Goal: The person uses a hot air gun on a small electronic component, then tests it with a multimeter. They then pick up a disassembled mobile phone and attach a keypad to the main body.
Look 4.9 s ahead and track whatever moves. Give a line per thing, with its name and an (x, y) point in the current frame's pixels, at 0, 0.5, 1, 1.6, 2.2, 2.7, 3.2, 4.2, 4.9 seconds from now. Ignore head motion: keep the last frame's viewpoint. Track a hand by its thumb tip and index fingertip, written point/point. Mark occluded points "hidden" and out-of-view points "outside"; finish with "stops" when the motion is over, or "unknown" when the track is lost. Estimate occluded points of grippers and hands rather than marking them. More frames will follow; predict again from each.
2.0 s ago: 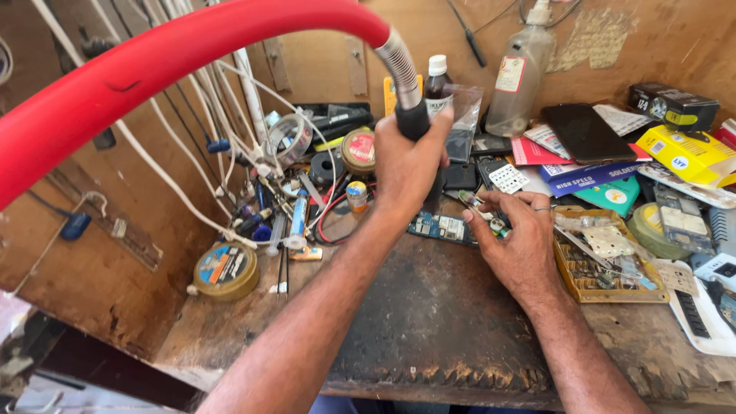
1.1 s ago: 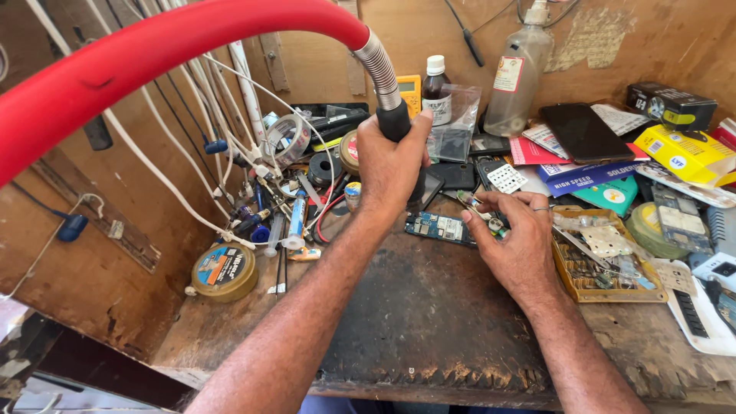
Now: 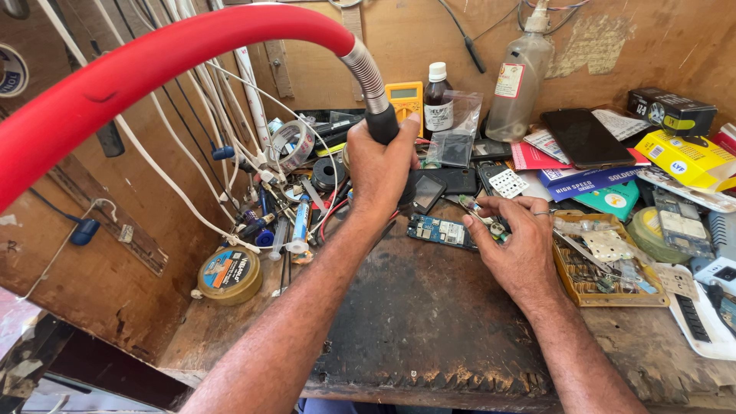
hot air gun with red hose: (389, 140) (397, 144) (391, 146) (392, 144) (399, 183) (450, 229) (468, 209) hidden outside
left hand: (415, 118)/(411, 145) (426, 120)/(421, 148) (418, 125)/(415, 152) (420, 121)/(416, 146) (438, 154)/(428, 168) (442, 233)/(419, 179) (455, 336)/(375, 257) outside outside
right hand: (465, 224)/(478, 205) (465, 224)/(477, 205) (466, 225)/(478, 206) (466, 222)/(478, 203) (484, 214)/(483, 208) (458, 250)/(445, 271) (455, 243)/(448, 244) outside (427, 256)/(436, 240)

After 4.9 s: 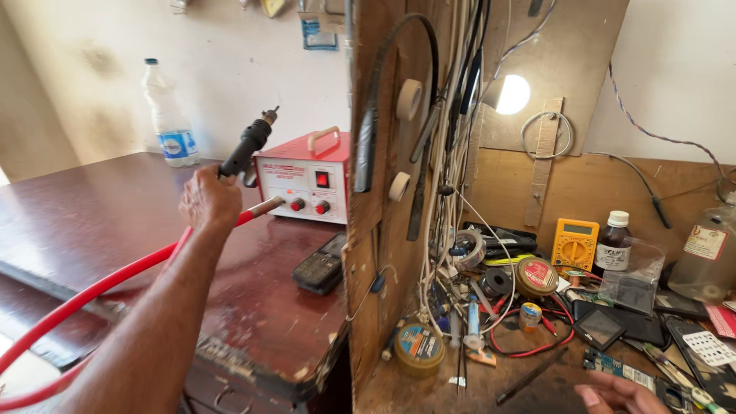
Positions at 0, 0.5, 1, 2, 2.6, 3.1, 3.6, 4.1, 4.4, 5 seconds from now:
hot air gun with red hose: (239, 159) (251, 163) (253, 164) hidden hidden hidden hidden hidden hidden hidden
blue phone circuit board: (633, 377) (633, 377) (633, 377) (633, 377) (630, 370) (641, 350) (645, 346) (646, 347) (646, 344) (645, 336)
left hand: (230, 178)/(222, 170) (210, 187)/(212, 169) unknown
right hand: (586, 389)/(597, 374) (602, 370)/(606, 352) (655, 362)/(658, 345) (683, 369)/(689, 352) (643, 396)/(657, 349) (664, 372)/(677, 328) (674, 368)/(684, 326) (675, 371)/(683, 328) (676, 370)/(687, 327) (674, 361)/(687, 330)

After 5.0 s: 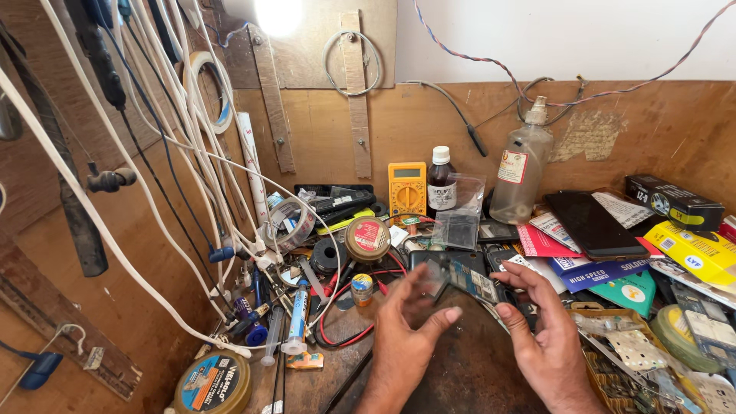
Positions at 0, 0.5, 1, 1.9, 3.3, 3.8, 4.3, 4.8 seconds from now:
blue phone circuit board: (471, 282) (477, 287) (485, 296) (428, 277) (431, 304) (421, 304) (440, 327) (444, 323)
green and white toothbrush: hidden hidden hidden (506, 326) (509, 288) (513, 289) (500, 312) (495, 323)
left hand: (455, 314)/(425, 266) (467, 313)/(460, 291) (453, 306)/(431, 265) (445, 287)/(428, 258) (413, 271)/(417, 264) (430, 282)/(416, 257) (445, 350)/(416, 297) (439, 346)/(410, 285)
right hand: (495, 305)/(504, 267) (514, 289)/(487, 290) (504, 295)/(489, 295) (483, 326)/(493, 313) (509, 300)/(508, 270) (513, 295)/(527, 270) (508, 319)/(505, 295) (491, 327)/(471, 306)

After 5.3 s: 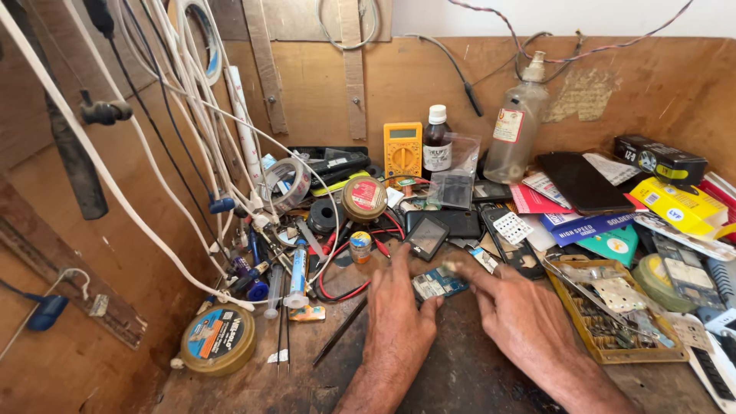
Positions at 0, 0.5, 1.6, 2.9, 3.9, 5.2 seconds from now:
blue phone circuit board: (436, 284) (434, 280) (432, 284) (446, 299) (448, 306) (448, 306)
green and white toothbrush: (481, 284) (481, 279) (485, 290) (518, 279) (522, 268) (542, 278)
round tin with red label: (365, 198) (365, 198) (365, 198) (365, 198) (384, 177) (517, 190)
left hand: (435, 302)/(402, 244) (434, 302)/(397, 240) (433, 302)/(395, 246) (460, 305)/(432, 277) (392, 196)/(380, 159) (378, 200)/(367, 184)
right hand: (478, 292)/(459, 266) (478, 292)/(454, 266) (486, 298)/(475, 276) (523, 292)/(523, 264) (523, 272)/(527, 252) (535, 270)/(536, 255)

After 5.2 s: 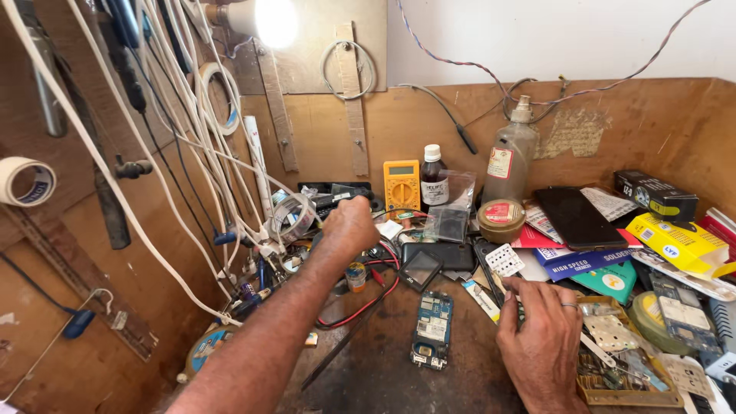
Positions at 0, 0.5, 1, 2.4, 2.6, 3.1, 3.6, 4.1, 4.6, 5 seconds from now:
green and white toothbrush: (515, 306) (518, 308) (518, 308) (519, 308) (519, 306) (518, 309) (517, 310) (512, 308) (523, 320) (523, 320)
small orange solder wire tube: (355, 276) (355, 276) (355, 276) (295, 245) (295, 266) stops
red and black multimeter probes: (374, 282) (374, 282) (374, 282) (374, 282) (362, 260) (351, 257) (333, 209) (321, 230) (302, 210) (296, 207)
clear plastic syringe: hidden hidden hidden hidden hidden hidden (371, 233) (342, 324) (332, 311) (325, 308)
left hand: (372, 231)/(363, 216) (347, 254)/(348, 246) (355, 265)/(353, 258) (303, 256)/(309, 251) (343, 267)/(347, 264) (351, 264)/(348, 247) (336, 223)/(331, 221) (340, 246)/(344, 248) (315, 223)/(320, 228) (308, 220)/(313, 226)
right hand: (509, 298)/(509, 284) (508, 303)/(508, 286) (508, 304)/(509, 288) (505, 304)/(507, 288) (506, 303)/(508, 289) (505, 303)/(506, 288) (505, 303)/(505, 289) (488, 303)/(489, 292) (306, 365)/(323, 342) (320, 351)/(315, 341)

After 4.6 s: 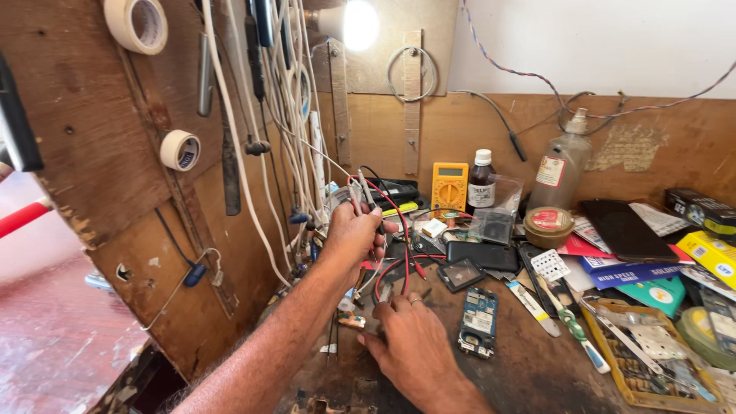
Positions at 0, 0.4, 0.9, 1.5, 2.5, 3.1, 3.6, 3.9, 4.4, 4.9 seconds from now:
red and black multimeter probes: (363, 198) (357, 194) (380, 206) (467, 253) (483, 246) (486, 247) (486, 246) (488, 246) (483, 248) (451, 255)
left hand: (379, 210)/(383, 216) (373, 206)/(377, 213) (396, 226)/(394, 227) (452, 235)/(447, 249) (449, 206)/(449, 202) (449, 193)/(447, 199) (455, 193)/(449, 199) (452, 193)/(448, 199) (457, 240)/(462, 258) (466, 269)/(466, 286)
right hand: (366, 337)/(382, 319) (377, 328)/(373, 318) (420, 282)/(417, 270) (477, 280)/(481, 276) (491, 273)/(498, 268) (494, 273)/(500, 272) (494, 273)/(499, 272) (495, 272)/(500, 269) (492, 274)/(495, 266) (477, 289)/(475, 269)

